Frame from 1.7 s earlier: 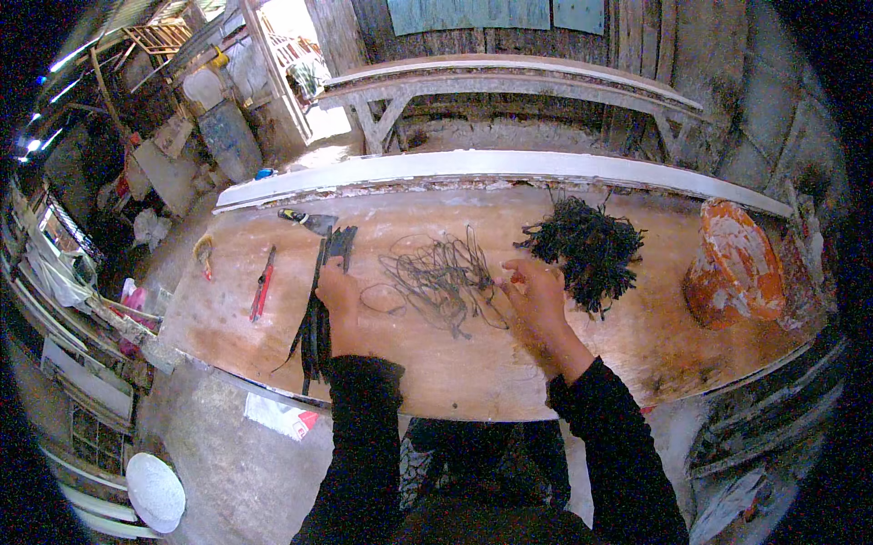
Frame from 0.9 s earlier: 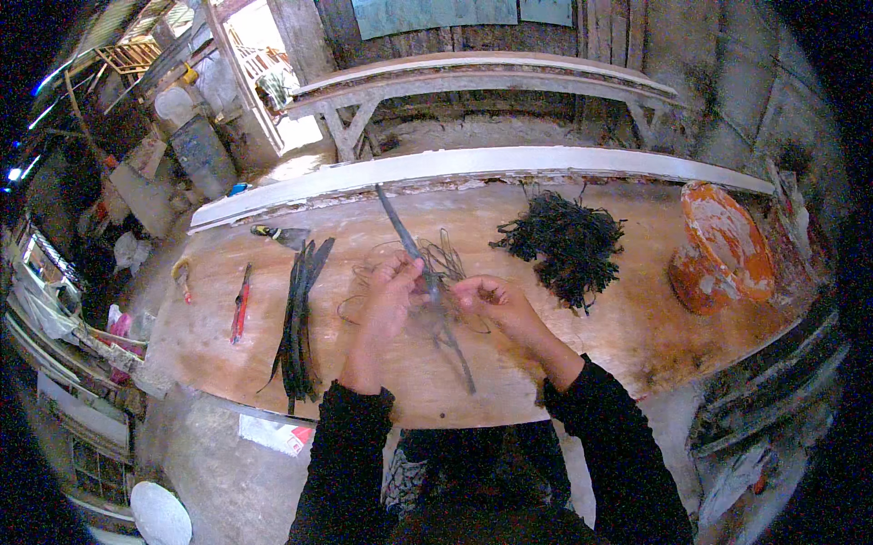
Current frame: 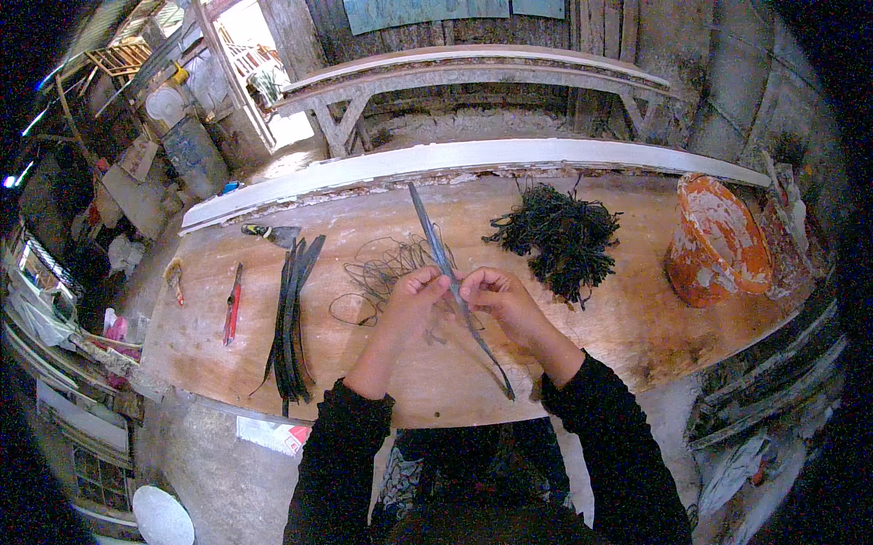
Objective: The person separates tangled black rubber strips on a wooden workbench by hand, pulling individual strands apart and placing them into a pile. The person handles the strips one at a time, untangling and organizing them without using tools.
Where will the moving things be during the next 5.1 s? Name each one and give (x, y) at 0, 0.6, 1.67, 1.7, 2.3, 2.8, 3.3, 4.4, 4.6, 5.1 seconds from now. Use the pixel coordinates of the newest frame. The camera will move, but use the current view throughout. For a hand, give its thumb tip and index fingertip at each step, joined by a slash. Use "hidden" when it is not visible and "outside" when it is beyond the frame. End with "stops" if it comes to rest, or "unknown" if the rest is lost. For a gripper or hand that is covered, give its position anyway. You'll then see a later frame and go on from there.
left hand: (444, 278)/(454, 274) (442, 282)/(451, 277) (451, 285)/(453, 289) (450, 285)/(453, 290) (451, 284)/(450, 278) (453, 284)/(450, 274) (465, 291)/(462, 282) (463, 291)/(463, 288) (461, 293)/(463, 287) (463, 292)/(471, 283)

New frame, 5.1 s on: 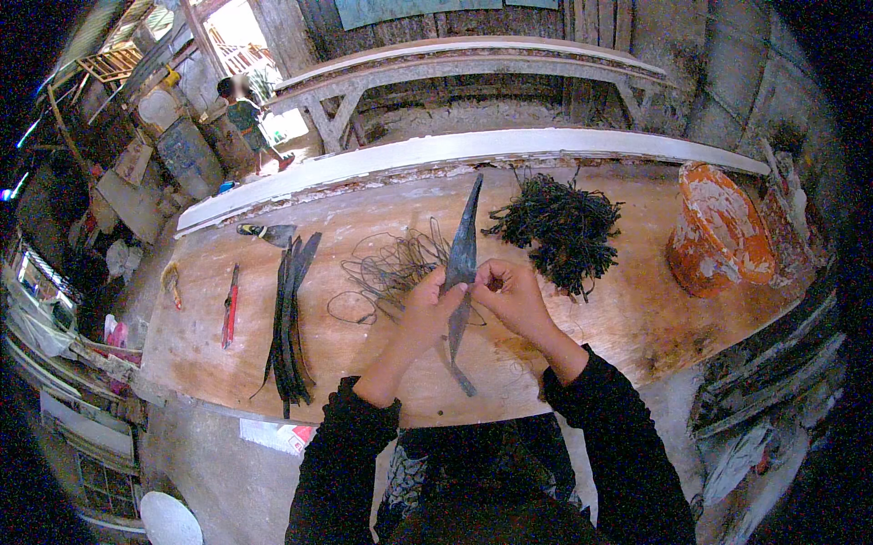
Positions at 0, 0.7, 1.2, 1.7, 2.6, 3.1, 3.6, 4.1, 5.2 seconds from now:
wide black rubber strip: (460, 278) (462, 286) (241, 305) (430, 267) (457, 275) (459, 276) (431, 272) (234, 304) (462, 282)
thin black rubber strip: hidden hidden (493, 279) (491, 319) stops
thin black rubber strip: hidden hidden hidden hidden hidden hidden (477, 277) (487, 273) (489, 322)
left hand: (464, 287)/(472, 278) (459, 287)/(466, 278) (233, 287)/(233, 289) (432, 270)/(434, 267) (463, 287)/(458, 282) (460, 287)/(461, 284) (432, 287)/(437, 280) (231, 305)/(233, 299) (456, 288)/(452, 287)
right hand: (474, 288)/(484, 292) (475, 285)/(483, 288) (488, 285)/(494, 281) (486, 272)/(491, 265) (472, 283)/(470, 285) (471, 289)/(475, 287) (479, 286)/(487, 286) (489, 285)/(500, 282) (469, 288)/(471, 289)

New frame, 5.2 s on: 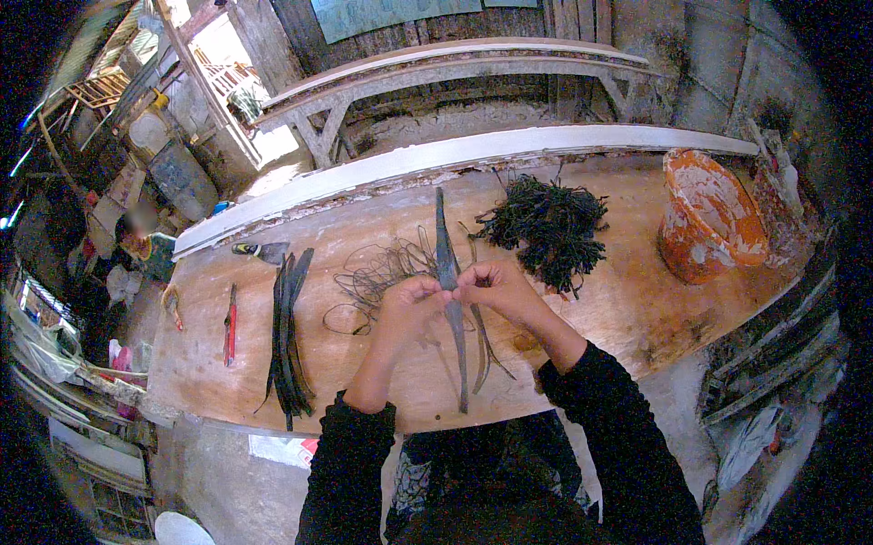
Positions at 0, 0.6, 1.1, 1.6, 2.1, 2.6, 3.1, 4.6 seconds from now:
wide black rubber strip: (450, 287) (450, 284) (303, 295) (285, 300) (445, 262) (437, 268) (453, 249) (462, 250)
thin black rubber strip: hidden hidden (468, 290) (470, 289) (474, 317) stops
left hand: (445, 294)/(441, 293) (443, 297)/(442, 292) (258, 296)/(263, 289) (268, 273)/(277, 277) (420, 286)/(417, 282) (400, 281)/(398, 272) (400, 287)/(399, 278) (458, 271)/(460, 271)
right hand: (457, 294)/(459, 294) (458, 295)/(470, 294) (466, 298)/(479, 297) (480, 290)/(482, 282) (487, 242)/(493, 205) (480, 255)/(483, 267) (543, 208)/(529, 208) (471, 268)/(472, 263)

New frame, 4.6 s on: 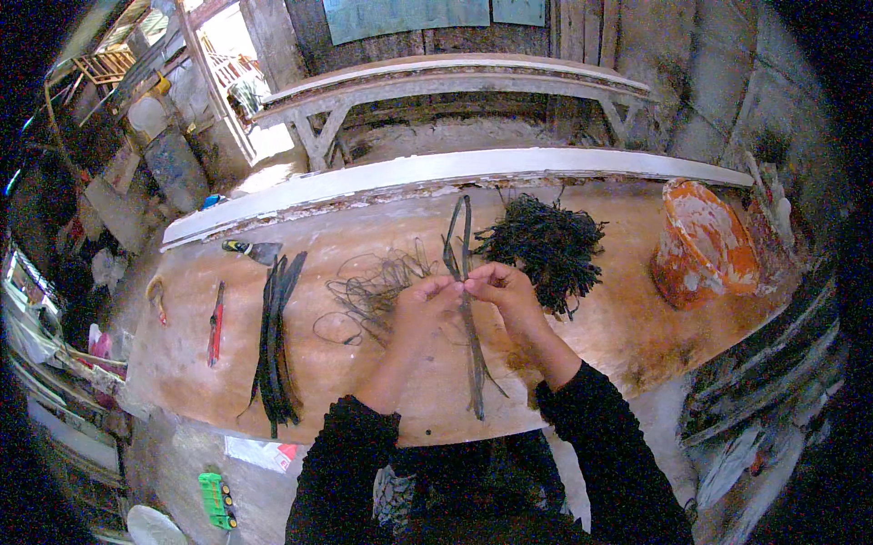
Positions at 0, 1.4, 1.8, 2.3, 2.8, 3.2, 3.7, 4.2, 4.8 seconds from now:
wide black rubber strip: (461, 266) (470, 274) (485, 293) (469, 277) (452, 270) (430, 268) (427, 262) (435, 267) (441, 289)
left hand: (455, 287)/(457, 287) (462, 300)/(459, 308) (474, 329)/(462, 334) (464, 311)/(459, 317) (448, 287)/(449, 292) (450, 282)/(453, 281) (444, 280)/(442, 278) (448, 286)/(437, 280) (443, 292)/(433, 277)
right hand: (470, 284)/(471, 280) (481, 274)/(492, 245) (506, 263)/(502, 252) (513, 250)/(517, 240) (465, 316)/(450, 307) (468, 288)/(472, 289) (461, 293)/(458, 290) (465, 289)/(464, 291) (457, 321)/(450, 305)

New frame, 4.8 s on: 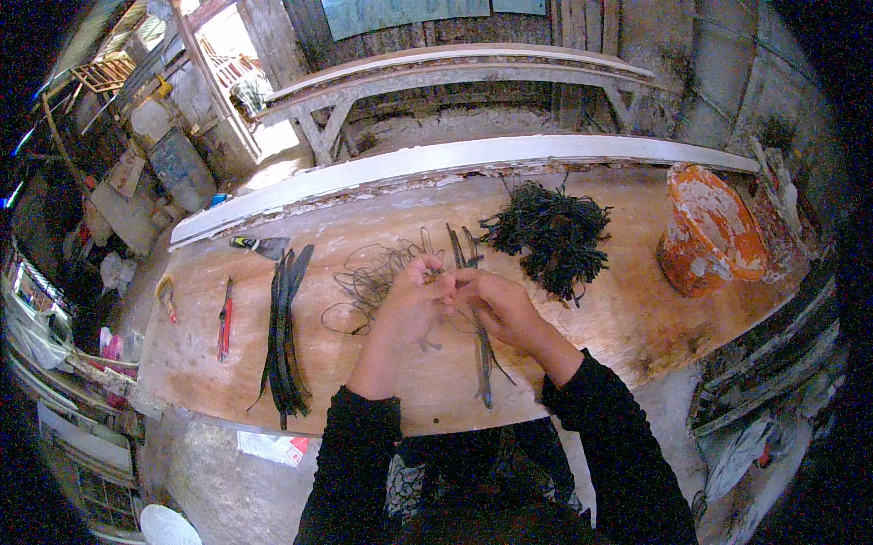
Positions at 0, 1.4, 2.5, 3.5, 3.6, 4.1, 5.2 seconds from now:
wide black rubber strip: (447, 277) (467, 269) (465, 278) (461, 281) (461, 280) (463, 267) (477, 258)
left hand: (450, 279)/(440, 265) (463, 283)/(457, 268) (457, 277)/(458, 273) (457, 281)/(458, 281) (449, 274)/(447, 274) (458, 273)/(447, 254) (447, 271)/(443, 273)
right hand: (464, 309)/(456, 292) (476, 276)/(473, 273) (477, 276)/(473, 277) (472, 287)/(470, 284) (474, 284)/(471, 279) (467, 285)/(473, 275) (522, 240)/(511, 230)

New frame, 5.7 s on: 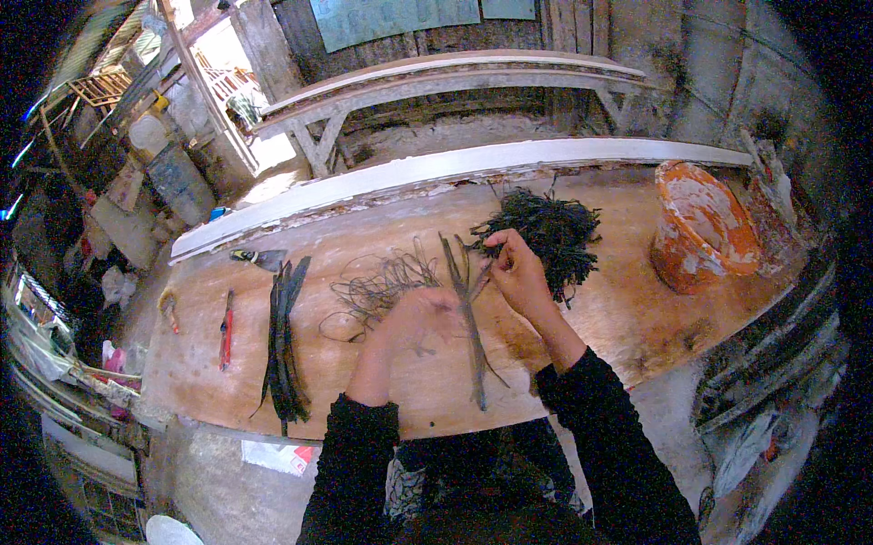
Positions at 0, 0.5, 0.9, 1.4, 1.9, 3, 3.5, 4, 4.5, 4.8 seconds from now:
wide black rubber strip: (475, 283) (427, 278) (425, 294) (487, 286) (416, 290) (435, 279) (447, 285) (483, 280) (416, 294) (429, 296)
left hand: (457, 312)/(453, 309) (398, 263)/(397, 264) (407, 269)/(411, 266) (481, 322)/(473, 317) (404, 267)/(404, 268) (409, 261)/(406, 264) (429, 278)/(432, 274) (469, 304)/(462, 302) (402, 266)/(402, 266) (418, 272)/(421, 268)
right hand: (489, 266)/(489, 249) (459, 302)/(456, 298) (449, 336)/(443, 326) (491, 251)/(495, 247) (444, 339)/(439, 335) (467, 295)/(472, 293) (466, 299)/(473, 295) (497, 251)/(499, 247) (438, 343)/(434, 332) (450, 327)/(446, 325)

